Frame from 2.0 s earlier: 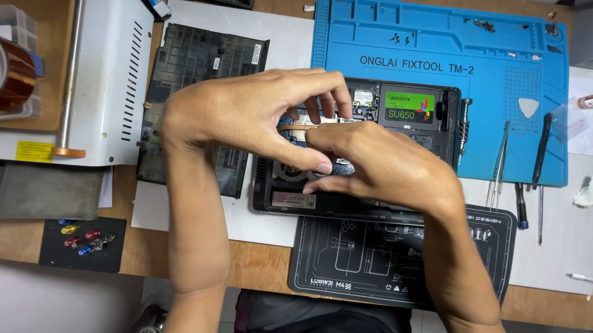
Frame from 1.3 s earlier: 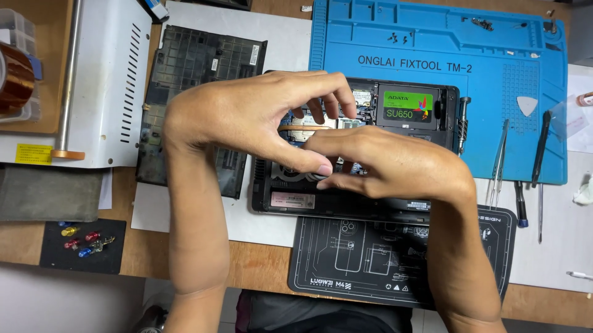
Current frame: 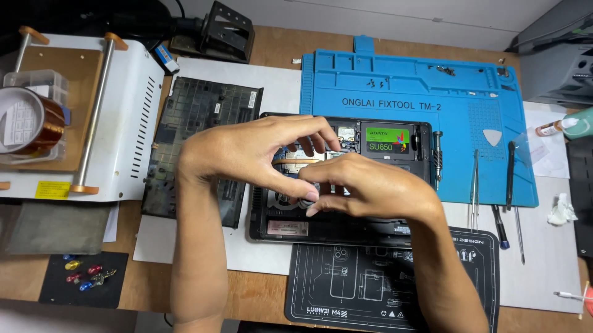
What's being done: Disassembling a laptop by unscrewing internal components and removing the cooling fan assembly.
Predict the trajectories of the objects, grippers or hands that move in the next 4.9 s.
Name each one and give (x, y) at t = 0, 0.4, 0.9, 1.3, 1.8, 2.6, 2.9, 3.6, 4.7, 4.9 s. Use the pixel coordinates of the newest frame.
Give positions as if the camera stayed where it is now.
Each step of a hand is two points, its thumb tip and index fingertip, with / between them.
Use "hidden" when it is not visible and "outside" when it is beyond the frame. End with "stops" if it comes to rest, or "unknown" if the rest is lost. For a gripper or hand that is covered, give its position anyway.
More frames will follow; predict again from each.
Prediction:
open black laptop: (341, 180) (343, 182) (345, 182) (346, 181) (351, 183) (351, 183) (351, 183) (351, 183) (355, 185) (356, 185)
white and black screwdriver: hidden hidden hidden hidden (442, 101) (451, 131) (500, 117) (504, 109) (443, 120) (443, 119)
black and silver striped screwdriver: (438, 158) (438, 158) (438, 158) (438, 158) (438, 158) (439, 151) (483, 135) (480, 134) hidden hidden
left hand: (316, 199)/(336, 156) (317, 194)/(338, 154) (315, 197)/(337, 151) (309, 201)/(335, 149) (314, 174)/(330, 127) (322, 170)/(334, 134) (321, 170)/(334, 135) (333, 174)/(338, 140) (372, 151)/(369, 132) (369, 148)/(370, 141)
right hand: (308, 211)/(306, 207) (304, 215)/(314, 202) (303, 221)/(307, 204) (298, 222)/(310, 209) (424, 104)/(431, 108) (435, 138)/(451, 148) (481, 119)/(488, 127) (479, 104)/(485, 111) (419, 122)/(439, 138) (419, 123)/(440, 138)

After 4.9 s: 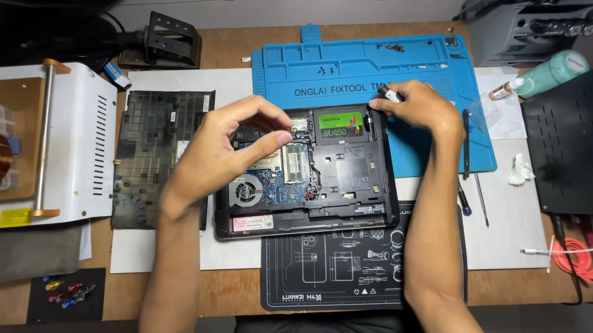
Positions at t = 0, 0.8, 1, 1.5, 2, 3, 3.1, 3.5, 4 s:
open black laptop: (306, 172) (308, 172) (306, 172) (306, 169) (305, 167) (307, 206) (306, 206) (272, 181) (281, 163)
white and black screwdriver: (392, 96) (393, 96) (394, 98) (393, 99) (395, 100) (383, 121) (380, 119) (357, 131) (352, 218)
left hand: (288, 136)/(291, 129) (319, 252)/(317, 232) (320, 249)/(320, 231) (315, 234)/(313, 233) (318, 221)/(284, 205) (290, 249)/(271, 262) (281, 253)/(267, 222) (196, 198)/(204, 173) (262, 75)/(264, 91)
right hand: (370, 103)/(393, 115) (371, 102)/(394, 116) (372, 105)/(393, 113) (368, 112)/(379, 112) (372, 107)/(374, 110) (361, 135)/(406, 124) (359, 130)/(390, 139) (333, 143)/(335, 143) (326, 215)/(329, 204)

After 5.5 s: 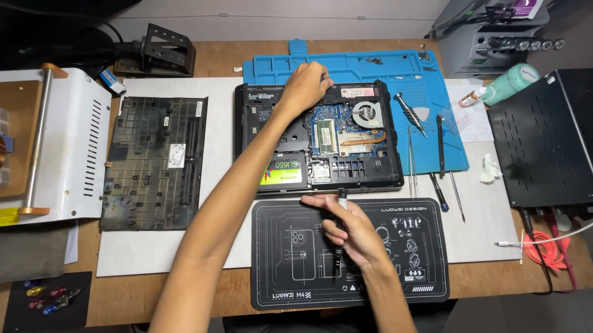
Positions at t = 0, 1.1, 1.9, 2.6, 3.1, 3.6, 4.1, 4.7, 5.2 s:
white and black screwdriver: (341, 227) (351, 209) (350, 64) (355, 61) (324, 70) (314, 73) (314, 74) (312, 69) (309, 70)
left hand: (331, 83)/(327, 89) (268, 71)/(275, 77) (262, 85)/(268, 83) (266, 90)/(271, 85) (284, 97)/(278, 86) (277, 94)/(277, 93) (276, 95)/(276, 96) (278, 96)/(278, 100) (281, 98)/(276, 99)
right hand: (329, 202)/(314, 202) (339, 185)/(336, 193) (353, 66)/(359, 52) (358, 61)/(367, 48) (332, 68)/(338, 55) (321, 72)/(326, 57) (318, 71)/(329, 60) (314, 67)/(320, 50) (310, 68)/(314, 52)

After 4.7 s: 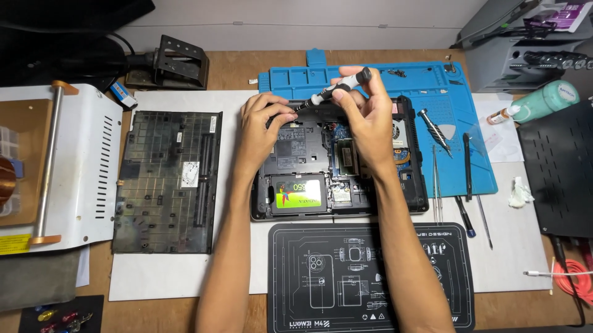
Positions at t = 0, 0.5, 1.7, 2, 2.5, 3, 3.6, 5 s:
white and black screwdriver: (334, 91) (331, 92) (414, 69) (471, 72) (454, 74) (444, 72) (453, 75) (445, 72)
left hand: (294, 115)/(294, 118) (297, 117)/(292, 118) (301, 116)/(291, 100) (291, 106)/(290, 102) stops
right hand: (336, 89)/(342, 71) (332, 90)/(337, 74) (414, 68)/(462, 46) (479, 76)/(516, 54) (463, 75)/(491, 54) (449, 74)/(486, 52) (464, 76)/(496, 55) (451, 73)/(476, 50)

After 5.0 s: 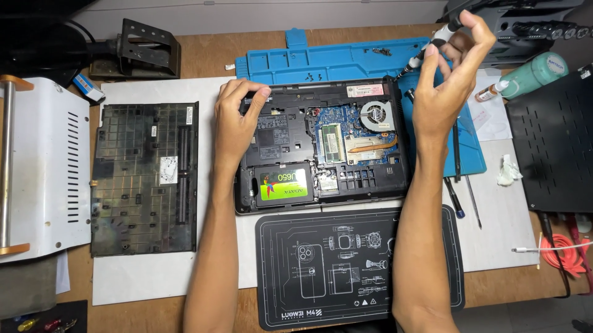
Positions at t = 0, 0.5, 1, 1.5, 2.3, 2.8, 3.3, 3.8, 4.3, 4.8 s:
white and black screwdriver: (430, 47) (431, 50) (426, 47) (425, 52) (430, 52) (434, 52) (434, 51) (423, 50) (354, 63) (349, 59)
right hand: (437, 49)/(462, 21) (424, 45)/(460, 29) (432, 51)/(459, 21) (421, 48)/(453, 30) (431, 47)/(460, 28) (440, 48)/(469, 29) (432, 48)/(468, 30) (421, 46)/(432, 34) (354, 66)/(362, 54) (358, 62)/(368, 49)

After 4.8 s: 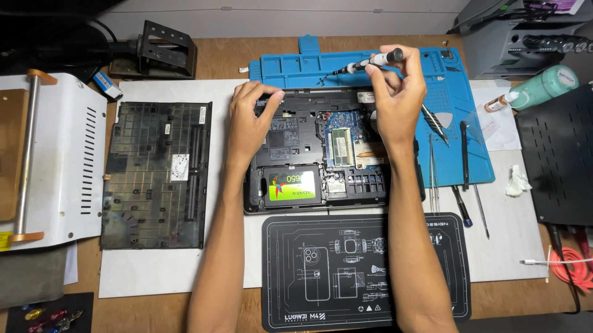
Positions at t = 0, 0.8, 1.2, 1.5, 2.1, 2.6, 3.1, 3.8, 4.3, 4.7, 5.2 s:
white and black screwdriver: (363, 64) (341, 77) (340, 78) (340, 78) (349, 70) (350, 73) (346, 74) (352, 69) (354, 69) stops
left hand: (280, 94)/(280, 97) (297, 112)/(292, 97) (296, 111)/(293, 104) (293, 108)/(293, 105) (289, 104)/(290, 105) (288, 101)/(285, 104) (299, 103)/(288, 108) (298, 96)/(286, 99) stops
right hand: (371, 67)/(382, 55) (351, 77)/(361, 60) (349, 79)/(360, 61) (348, 80)/(359, 61) (356, 72)/(369, 54) (357, 74)/(368, 57) (354, 75)/(366, 57) (365, 68)/(379, 50) (366, 67)/(380, 50) (367, 66)/(382, 49) (365, 65)/(385, 53)

